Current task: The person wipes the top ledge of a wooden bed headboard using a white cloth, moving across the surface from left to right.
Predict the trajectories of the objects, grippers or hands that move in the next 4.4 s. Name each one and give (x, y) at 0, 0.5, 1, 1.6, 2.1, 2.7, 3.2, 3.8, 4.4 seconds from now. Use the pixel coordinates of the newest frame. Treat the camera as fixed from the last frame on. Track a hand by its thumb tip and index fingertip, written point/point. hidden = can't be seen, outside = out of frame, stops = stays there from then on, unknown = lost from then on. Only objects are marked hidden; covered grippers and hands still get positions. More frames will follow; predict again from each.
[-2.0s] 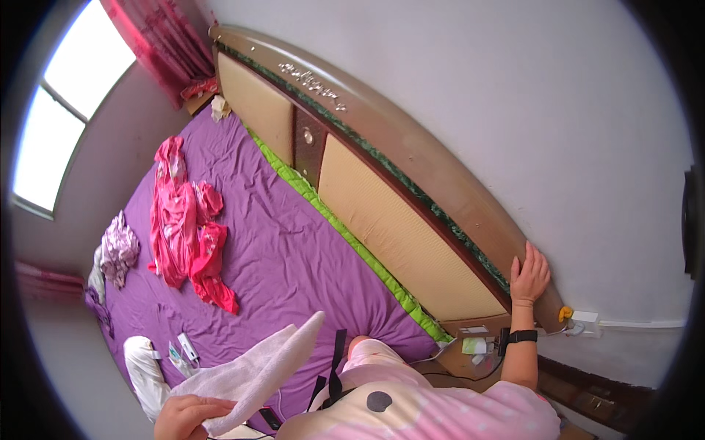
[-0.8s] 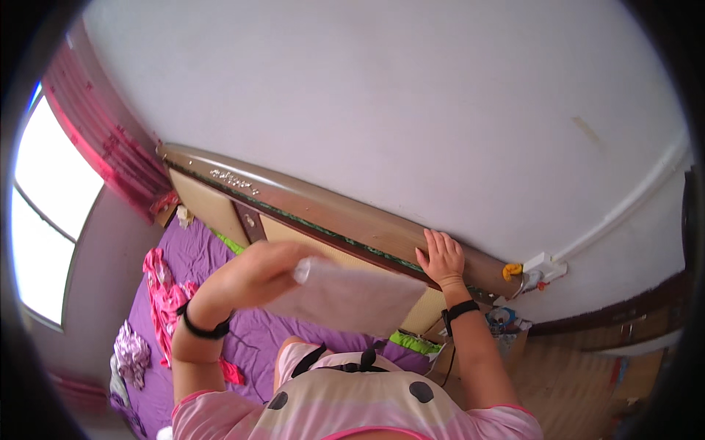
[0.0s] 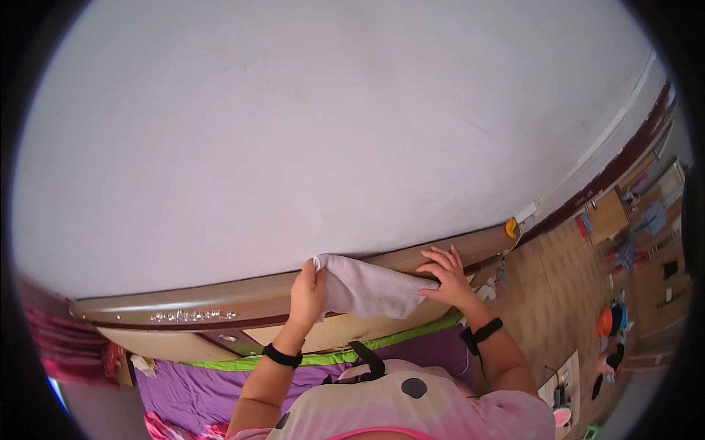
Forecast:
white cloth: (370, 288) (365, 296) (361, 294) (363, 294) (367, 288) (394, 280) (435, 258) (335, 278) (357, 275)
left hand: (323, 269)/(320, 265) (327, 275)/(322, 273) (322, 268)/(316, 260) (322, 263)/(320, 258) (328, 257)/(322, 249) (341, 271)/(336, 269) (400, 275)/(402, 260) (280, 284)/(279, 267) (320, 285)/(321, 263)
right hand: (418, 289)/(422, 278) (416, 283)/(419, 281) (410, 278)/(415, 276) (585, 361)/(585, 355) (491, 260)/(485, 256) (450, 278)/(453, 274) (451, 262)/(452, 237) (366, 289)/(356, 266) (390, 284)/(385, 263)

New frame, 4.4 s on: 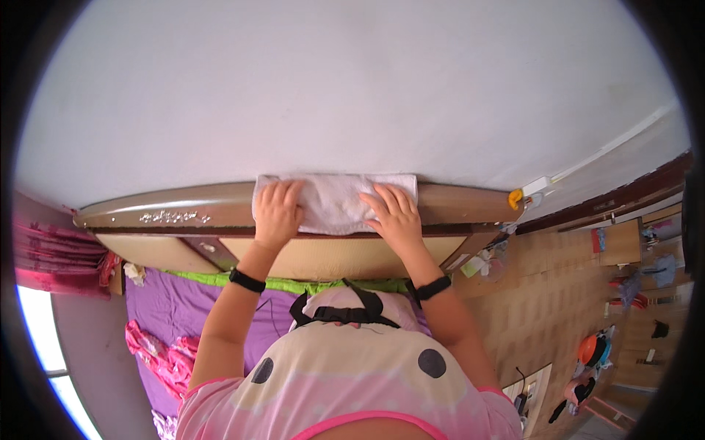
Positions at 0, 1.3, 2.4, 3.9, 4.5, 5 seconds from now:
white cloth: (335, 202) (240, 198) (380, 194) (334, 203) (290, 204) (338, 202)
left hand: (295, 205)/(300, 182) (216, 217)/(211, 189) (349, 193)/(360, 168) (299, 221)/(311, 198) (273, 221)/(265, 192) (313, 224)/(315, 189)
right hand: (369, 220)/(365, 195) (276, 216)/(264, 195) (405, 189)/(409, 174) (376, 228)/(373, 196) (320, 227)/(317, 195) (382, 228)/(375, 193)

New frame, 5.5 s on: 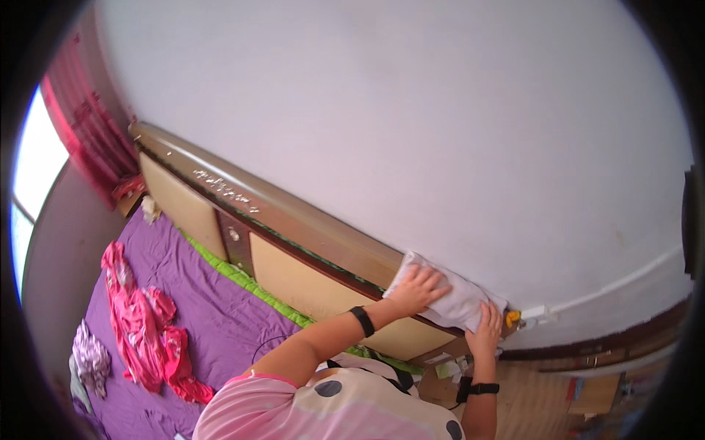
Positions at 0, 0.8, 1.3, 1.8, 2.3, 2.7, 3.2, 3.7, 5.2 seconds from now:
white cloth: (453, 297) (312, 235) (291, 220) (391, 268) (441, 292) (443, 291) (373, 259) (295, 219) (295, 216)
left hand: (427, 301)/(449, 284) (286, 243)/(299, 216) (269, 226)/(278, 202) (357, 271)/(385, 255) (409, 288)/(437, 287) (409, 287)/(437, 286) (332, 250)/(353, 244) (260, 214)/(277, 200) (260, 222)/(277, 201)
right hand: (468, 329)/(482, 303) (328, 267)/(330, 234) (300, 245)/(306, 219) (413, 293)/(420, 270) (456, 324)/(473, 294) (471, 328)/(475, 292) (401, 288)/(404, 258) (323, 241)/(313, 225) (318, 242)/(311, 225)

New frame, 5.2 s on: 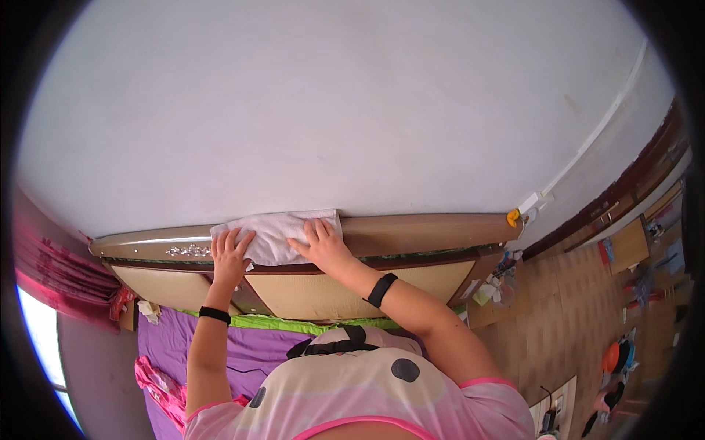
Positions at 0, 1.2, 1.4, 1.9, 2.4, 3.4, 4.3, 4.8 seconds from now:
white cloth: (275, 238) (343, 238) (264, 242) (265, 242) (417, 273) (271, 273) (269, 275) (254, 277)
left hand: (248, 261)/(252, 234) (311, 253)/(324, 233) (238, 259)/(246, 238) (245, 263)/(245, 233) (392, 284)/(404, 272) (250, 281)/(257, 269) (250, 279)/(256, 270) (241, 283)/(246, 274)
right hand: (308, 248)/(293, 238) (382, 260)/(365, 239) (299, 253)/(283, 240) (297, 249)/(292, 239) (445, 280)/(440, 274) (313, 279)/(296, 274) (304, 280)/(291, 276) (292, 280)/(280, 276)

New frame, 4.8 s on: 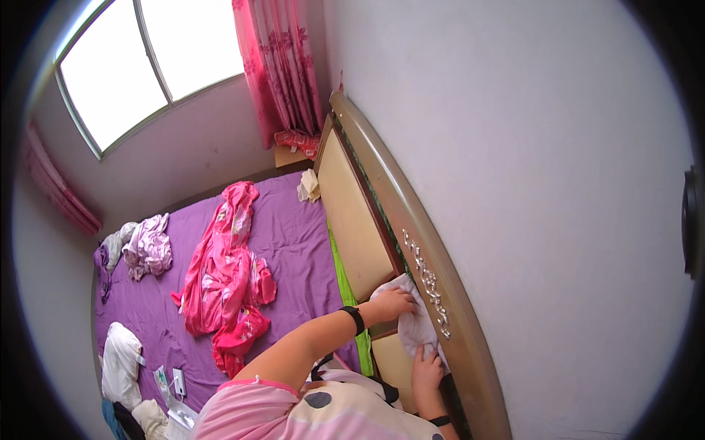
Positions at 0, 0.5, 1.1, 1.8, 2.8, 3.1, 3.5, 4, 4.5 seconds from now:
white cloth: (413, 321) (394, 259) (375, 237) (412, 324) (365, 203) (347, 170) (345, 169) (381, 247) (408, 307)
left hand: (402, 311)/(413, 312) (381, 242)/(393, 247) (363, 218)/(375, 224) (394, 303)/(406, 309) (357, 188)/(367, 192) (340, 150)/(348, 152) (335, 147)/(347, 149) (373, 233)/(383, 233) (395, 282)/(406, 288)
right hand: (423, 359)/(424, 346) (401, 296)/(401, 282) (376, 264)/(381, 252) (417, 354)/(424, 343) (370, 233)/(372, 219) (394, 224)/(406, 206) (390, 220)/(404, 204) (374, 262)/(386, 249) (413, 336)/(423, 320)

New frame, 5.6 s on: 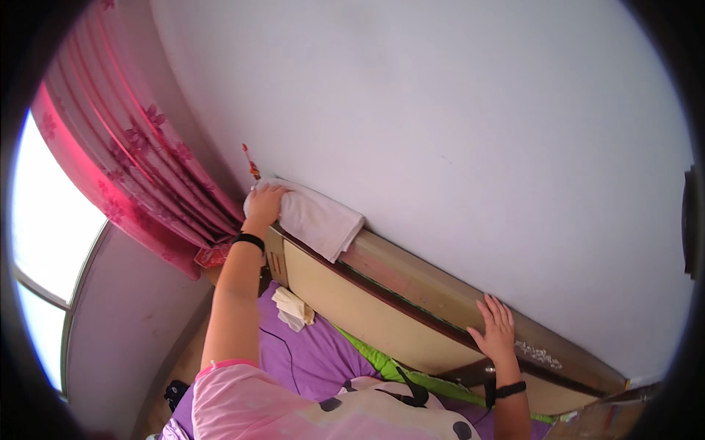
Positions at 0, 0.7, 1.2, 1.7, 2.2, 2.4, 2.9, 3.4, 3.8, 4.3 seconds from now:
white cloth: (312, 219) (490, 320) (541, 334) (399, 257) (323, 219) (343, 234) (501, 330) (541, 340) (465, 297) (492, 314)
left hand: (278, 204)/(287, 192) (466, 326)/(483, 314) (517, 342)/(532, 332) (353, 239)/(363, 225) (283, 199)/(287, 189) (300, 220)/(309, 201) (476, 336)/(494, 314) (517, 341)/(527, 330) (422, 295)/(437, 277) (443, 321)/(474, 301)
right hand: (472, 330)/(481, 303) (489, 347)/(494, 324) (546, 359)/(554, 343) (482, 325)/(488, 306) (516, 360)/(527, 341) (500, 353)/(508, 335) (501, 350)/(512, 329) (553, 356)/(559, 343) (479, 336)/(487, 314) (514, 341)/(514, 331)

